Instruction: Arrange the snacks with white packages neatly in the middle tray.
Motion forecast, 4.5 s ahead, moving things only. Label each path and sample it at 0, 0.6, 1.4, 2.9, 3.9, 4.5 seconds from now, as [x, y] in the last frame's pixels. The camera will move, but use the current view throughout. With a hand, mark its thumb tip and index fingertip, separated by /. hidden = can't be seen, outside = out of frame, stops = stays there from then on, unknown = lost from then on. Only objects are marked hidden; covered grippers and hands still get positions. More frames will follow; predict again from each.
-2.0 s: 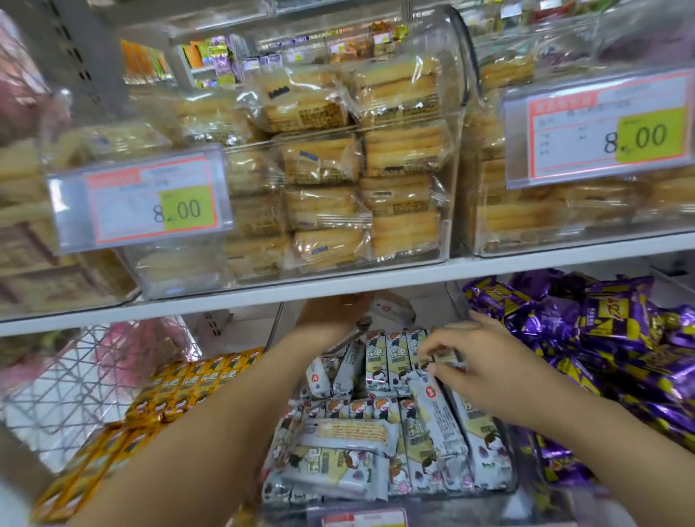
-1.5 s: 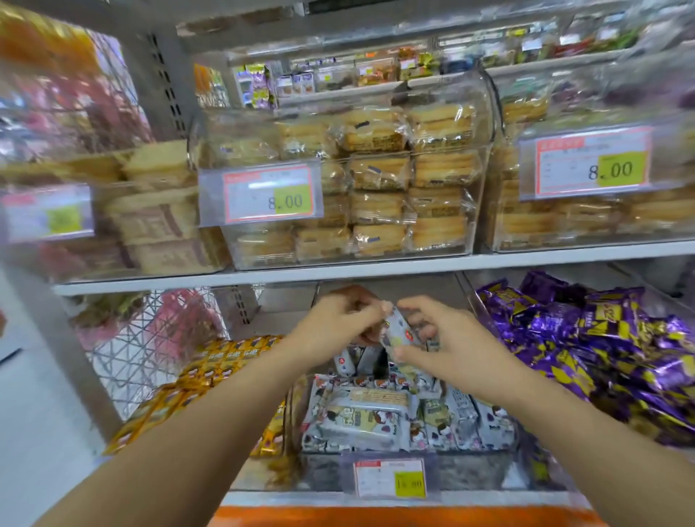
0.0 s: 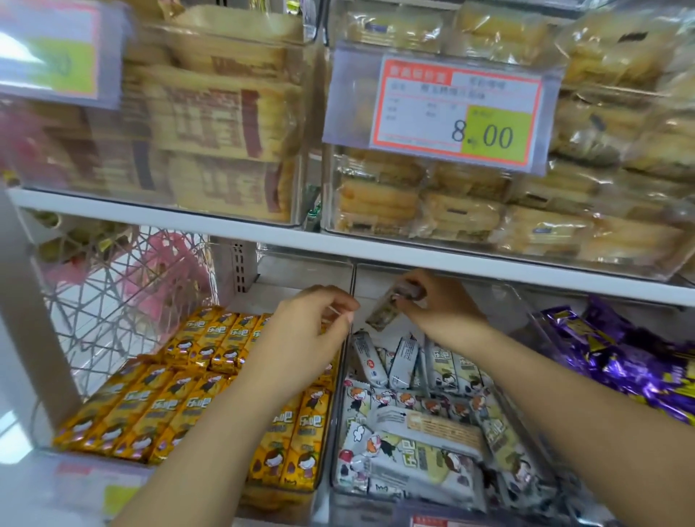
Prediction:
white snack packet: [391, 306] [511, 347] [511, 345] [517, 349] [473, 333] [370, 322]
white snack packet: [369, 359] [369, 363] [369, 370] [416, 312] hidden hidden
left hand: [350, 309]/[362, 303] [420, 351]/[413, 346] [389, 337]/[394, 321] [403, 306]/[407, 291] [436, 322]/[418, 317] [340, 281]/[342, 269]
right hand: [397, 293]/[393, 279] [523, 329]/[520, 306] [521, 331]/[515, 312] [529, 340]/[523, 316] [493, 341]/[519, 342] [359, 312]/[375, 288]

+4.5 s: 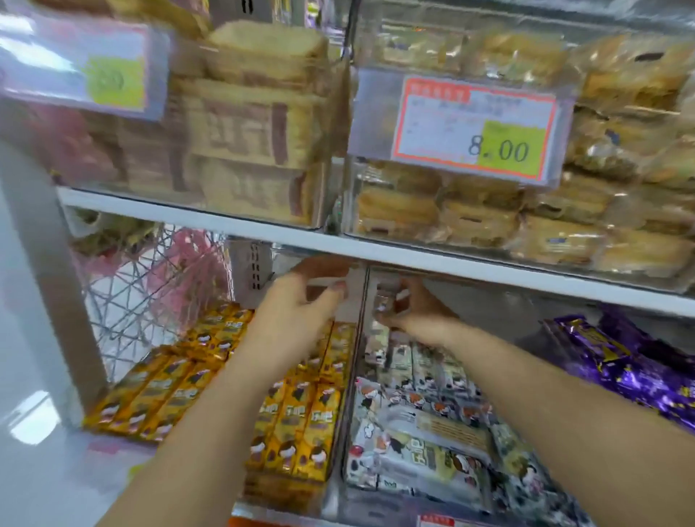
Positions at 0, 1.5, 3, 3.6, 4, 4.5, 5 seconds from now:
white snack packet: [380, 323] [383, 363] hidden hidden hidden hidden hidden
white snack packet: [434, 465] [434, 465] [370, 350] [373, 352] [370, 358] [377, 366] hidden
white snack packet: [440, 431] [440, 431] [440, 431] [440, 431] [440, 431] [439, 426] [476, 398]
left hand: [354, 282]/[356, 271] [356, 317]/[368, 301] [343, 301]/[357, 289] [334, 304]/[348, 290] [341, 304]/[356, 291] [381, 337]/[396, 320] [466, 362]/[475, 322]
right hand: [370, 313]/[386, 290] [416, 411]/[394, 387] [371, 350]/[370, 347] [366, 353]/[366, 330] [372, 363]/[367, 329] [412, 418]/[402, 364] [468, 384]/[467, 348]

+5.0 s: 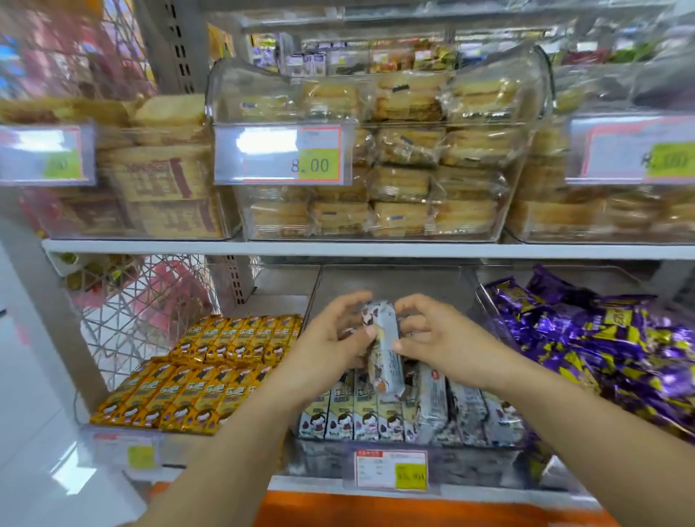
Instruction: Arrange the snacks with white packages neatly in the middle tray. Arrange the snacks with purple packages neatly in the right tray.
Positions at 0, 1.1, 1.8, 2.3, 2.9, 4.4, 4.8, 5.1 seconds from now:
white snack packet: [384, 350] [376, 341] [378, 343] [372, 337] [372, 337] [372, 337] hidden hidden
white snack packet: [431, 402] [431, 402] [431, 402] [435, 389] [365, 339] [340, 341] [334, 342] [334, 342]
white snack packet: [469, 411] [469, 411] [469, 411] [468, 397] [484, 352] [462, 393] [358, 327] [323, 324]
left hand: [377, 324]/[379, 291] [391, 331]/[381, 311] [394, 347]/[390, 316] [453, 422]/[464, 350] [377, 378]/[374, 291] [347, 335]/[361, 321] [302, 322]/[314, 308] [294, 308]/[306, 295]
right hand: [384, 342]/[381, 313] [453, 341]/[433, 331] [449, 357]/[415, 342] [484, 445]/[445, 346] [458, 387]/[445, 300] [454, 416]/[433, 368] [351, 328]/[347, 299] [313, 321]/[316, 307]

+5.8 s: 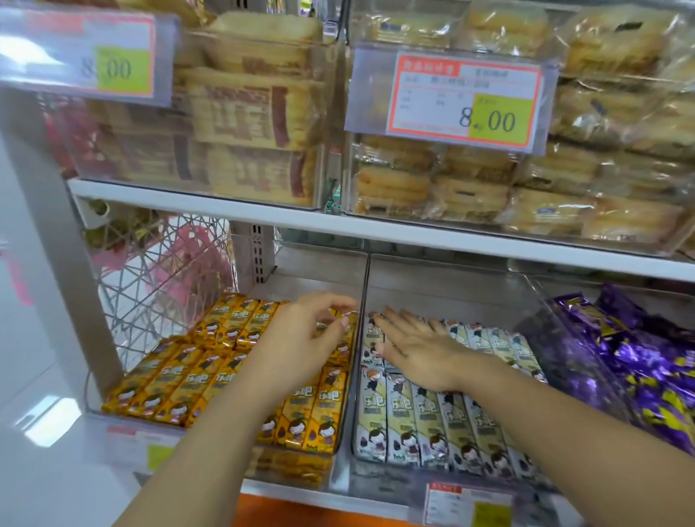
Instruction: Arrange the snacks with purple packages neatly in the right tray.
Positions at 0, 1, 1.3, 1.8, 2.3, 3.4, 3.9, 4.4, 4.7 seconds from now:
left hand: [348, 313]/[363, 298] [449, 380]/[436, 342] [453, 371]/[449, 335] [467, 371]/[459, 337] [478, 393]/[474, 358] [521, 473]/[494, 381] [507, 430]/[484, 364] [501, 462]/[478, 385] [461, 375]/[448, 329]
right hand: [376, 342]/[372, 310] [473, 418]/[466, 375] [459, 354]/[460, 319] [485, 382]/[475, 336] [507, 391]/[488, 352] unknown

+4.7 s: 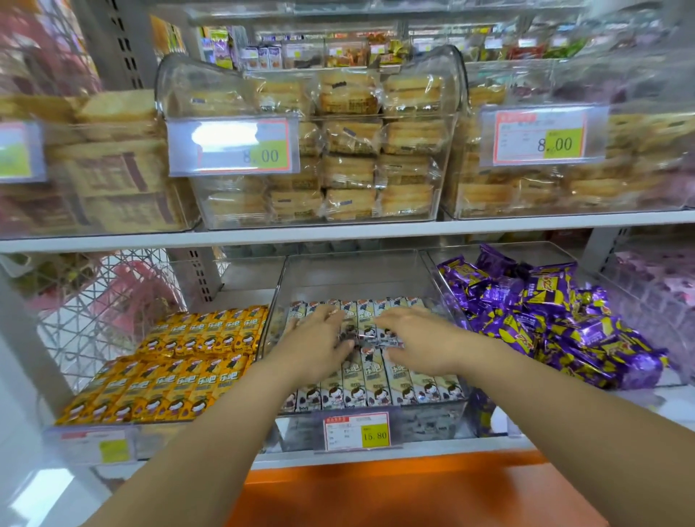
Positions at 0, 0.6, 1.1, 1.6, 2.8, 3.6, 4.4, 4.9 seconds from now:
purple and yellow snack packet: hidden hidden hidden hidden [511, 308] [582, 312] [556, 303] [517, 361]
purple and yellow snack packet: hidden hidden hidden hidden hidden [516, 364] [523, 382] [525, 381]
left hand: [354, 337]/[347, 304] [346, 322]/[341, 304] [348, 334]/[349, 304] [463, 321]/[477, 307] [504, 339]/[464, 313] [510, 327]/[514, 320] [509, 381]/[512, 357] [511, 360]/[501, 340]
right hand: [382, 349]/[372, 317] [362, 331]/[360, 307] [378, 325]/[375, 295] [519, 361]/[499, 322] [510, 328]/[496, 286] [556, 343]/[572, 288] [544, 310]/[554, 294] [522, 346]/[503, 340]

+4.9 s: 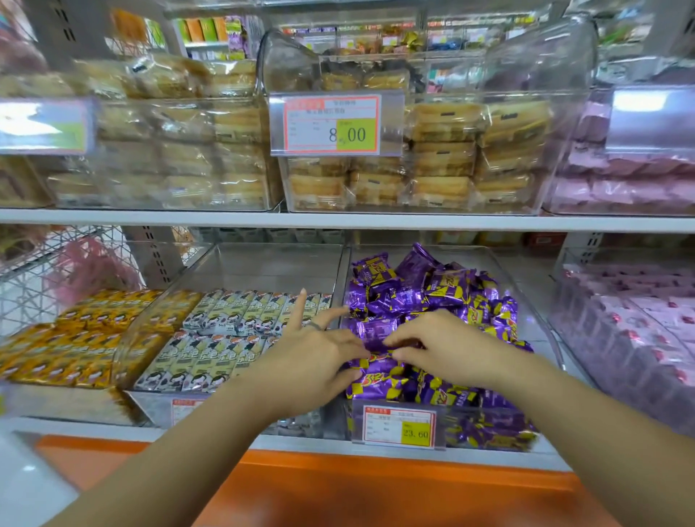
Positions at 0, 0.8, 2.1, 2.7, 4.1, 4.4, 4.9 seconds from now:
purple and yellow snack packet: [375, 330] [386, 337] [375, 348] [375, 348] hidden hidden hidden
purple and yellow snack packet: hidden hidden [388, 315] [384, 294] hidden hidden hidden
purple and yellow snack packet: hidden hidden hidden hidden hidden [514, 388] [514, 372]
left hand: [366, 364]/[375, 344] [365, 378]/[375, 357] [356, 321]/[360, 307] [352, 315]/[361, 294] [404, 368]/[410, 339] [440, 368]/[445, 352] [452, 356]/[450, 312]
right hand: [387, 351]/[378, 344] [392, 337]/[380, 320] [407, 320]/[386, 306] [389, 309]/[389, 274] [420, 389]/[399, 353] [499, 377]/[484, 360] [505, 346]/[493, 325]

